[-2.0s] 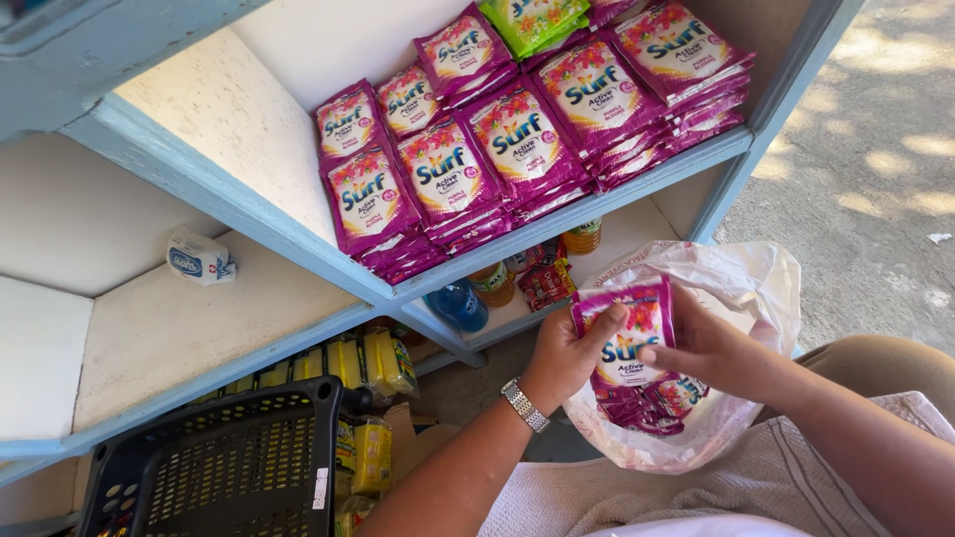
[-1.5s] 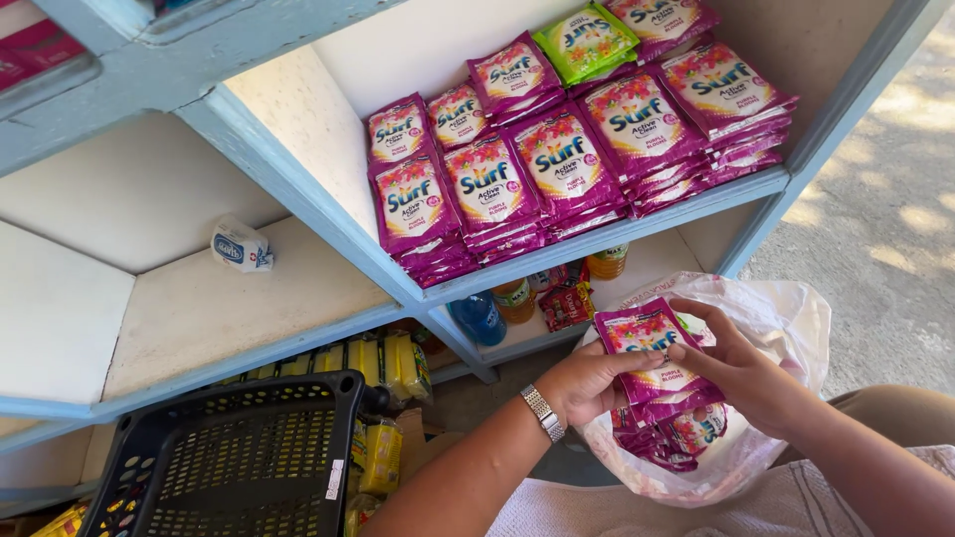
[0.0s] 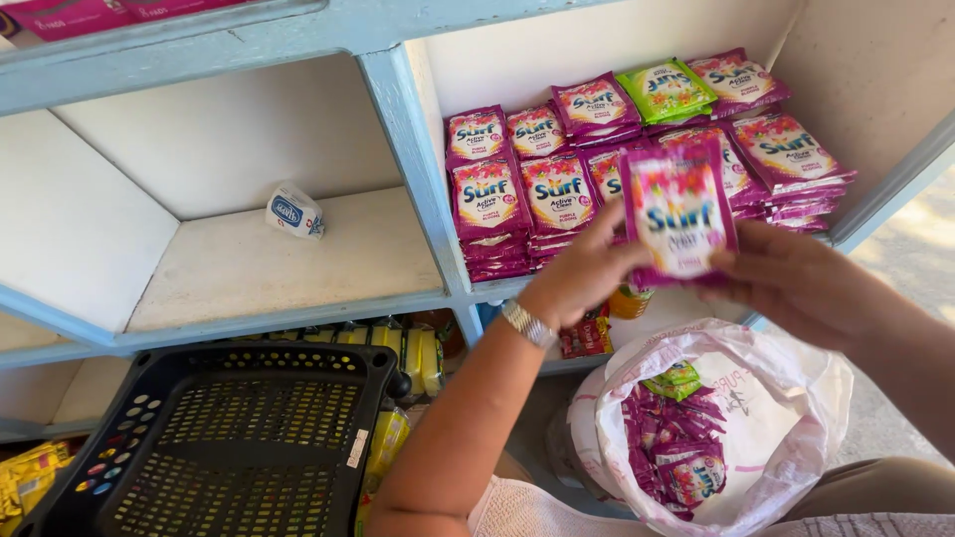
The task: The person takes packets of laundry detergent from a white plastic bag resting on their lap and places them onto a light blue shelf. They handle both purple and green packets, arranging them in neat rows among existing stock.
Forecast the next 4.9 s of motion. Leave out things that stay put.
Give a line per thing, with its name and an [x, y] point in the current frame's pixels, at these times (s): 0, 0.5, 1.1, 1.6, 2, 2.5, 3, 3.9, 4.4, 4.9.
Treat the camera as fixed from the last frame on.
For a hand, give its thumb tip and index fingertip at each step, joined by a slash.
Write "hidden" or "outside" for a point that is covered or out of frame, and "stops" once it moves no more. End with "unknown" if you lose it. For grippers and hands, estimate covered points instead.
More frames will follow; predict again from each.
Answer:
folded strip of purple Surf detergent packets: [679, 212] [539, 102] [535, 125] stops
left hand: [659, 253]/[662, 201] [536, 125]/[529, 86] [516, 129]/[509, 103] [556, 159]/[557, 129] unknown
right hand: [721, 254]/[689, 242] [577, 133]/[574, 105] [579, 131]/[567, 107] [614, 150]/[590, 128] unknown

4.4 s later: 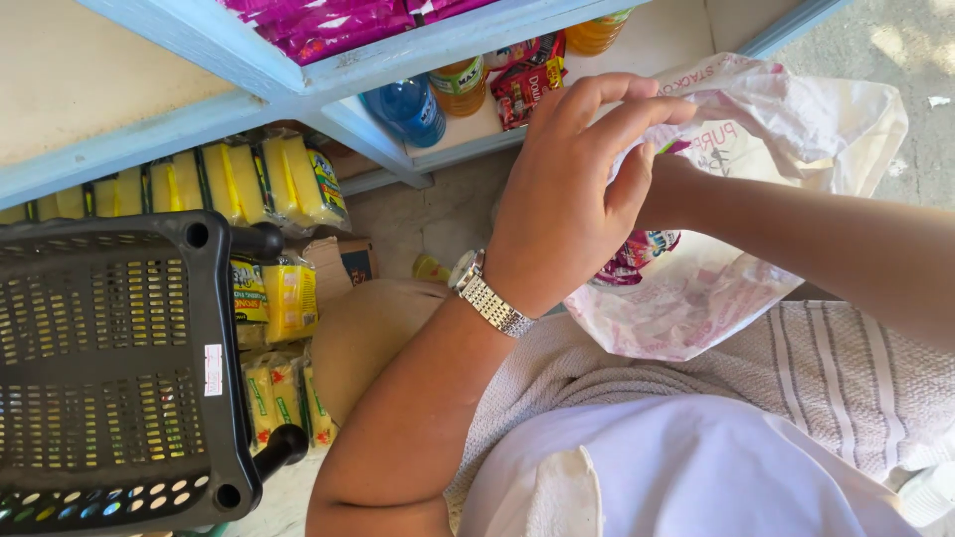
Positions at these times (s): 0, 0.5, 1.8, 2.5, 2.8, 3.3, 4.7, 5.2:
folded strip of purple Surf detergent packets: hidden [700, 213] [749, 133] [719, 97] [698, 78] [707, 92] [706, 172] [732, 133]
left hand: [642, 148]/[679, 118] [668, 228]/[733, 133] [709, 209]/[706, 177] [683, 179]/[687, 157] [677, 173]/[678, 140] [673, 187]/[632, 44] [693, 162]/[695, 132] [702, 186]/[687, 148]
right hand: [614, 204]/[601, 195] [775, 214]/[728, 186] [822, 90]/[772, 97] [792, 138]/[776, 17] [760, 170]/[771, 6] [761, 139]/[770, 55] [723, 167]/[707, 136] [769, 133]/[747, 84]

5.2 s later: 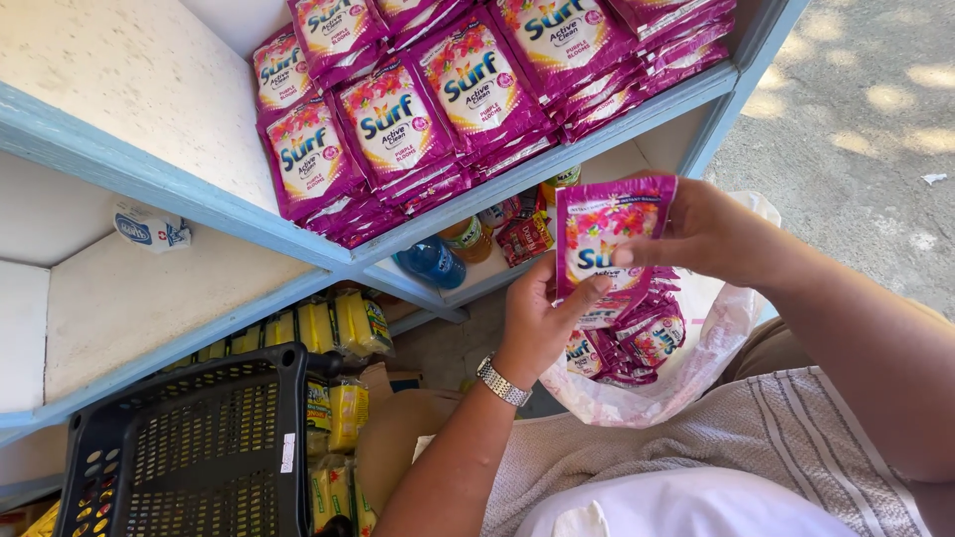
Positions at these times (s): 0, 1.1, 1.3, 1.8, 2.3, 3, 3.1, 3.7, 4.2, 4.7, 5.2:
folded strip of purple Surf detergent packets: [610, 248] [618, 278] [601, 268] [556, 247] [583, 249] [570, 271] [561, 264] [587, 279] [626, 209] [620, 184] [571, 103]
left hand: [603, 284]/[596, 260] [575, 258]/[617, 260] [537, 237]/[607, 240] [541, 242]/[549, 221] [579, 268]/[569, 231] [550, 244]/[562, 233] [535, 235]/[550, 227] [563, 240]/[584, 237] [610, 274]/[605, 235] [579, 256]/[580, 209] [515, 178]/[520, 167]
right hand: [621, 246]/[607, 219] [626, 231]/[611, 203] [624, 267]/[593, 237] [616, 307]/[578, 235] [609, 260]/[590, 236] [587, 285]/[572, 239] [589, 298]/[577, 260] [601, 253]/[579, 241] [663, 165]/[634, 164] [671, 134]/[637, 138] [631, 40]/[596, 55]

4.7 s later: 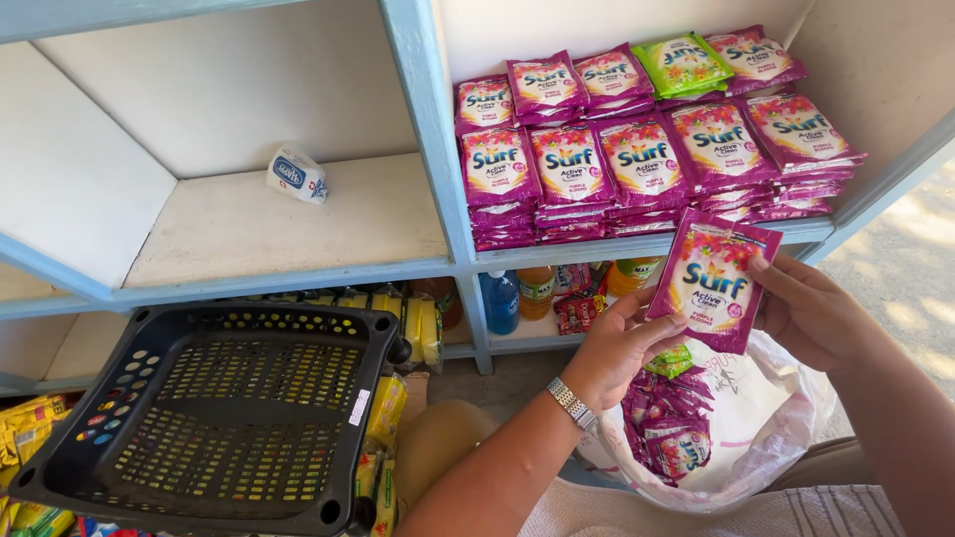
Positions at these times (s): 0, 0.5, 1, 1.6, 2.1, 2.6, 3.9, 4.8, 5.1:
folded strip of purple Surf detergent packets: [713, 280] [709, 208] [622, 82] [495, 67] [490, 69] [493, 87] hidden hidden hidden
left hand: [676, 318]/[676, 290] [656, 241]/[658, 237] [569, 118]/[571, 118] [482, 109]/[474, 96] [471, 100]/[474, 89] [470, 109]/[473, 99] [707, 202]/[708, 183] [670, 330]/[676, 321] [679, 332]/[687, 316]
right hand: [760, 259]/[728, 257] [761, 185]/[728, 188] [662, 61]/[649, 72] [518, 48]/[523, 63] [502, 58]/[503, 60] [502, 81]/[485, 69] [714, 246]/[701, 216] [624, 409]/[616, 398] [618, 412]/[608, 401]

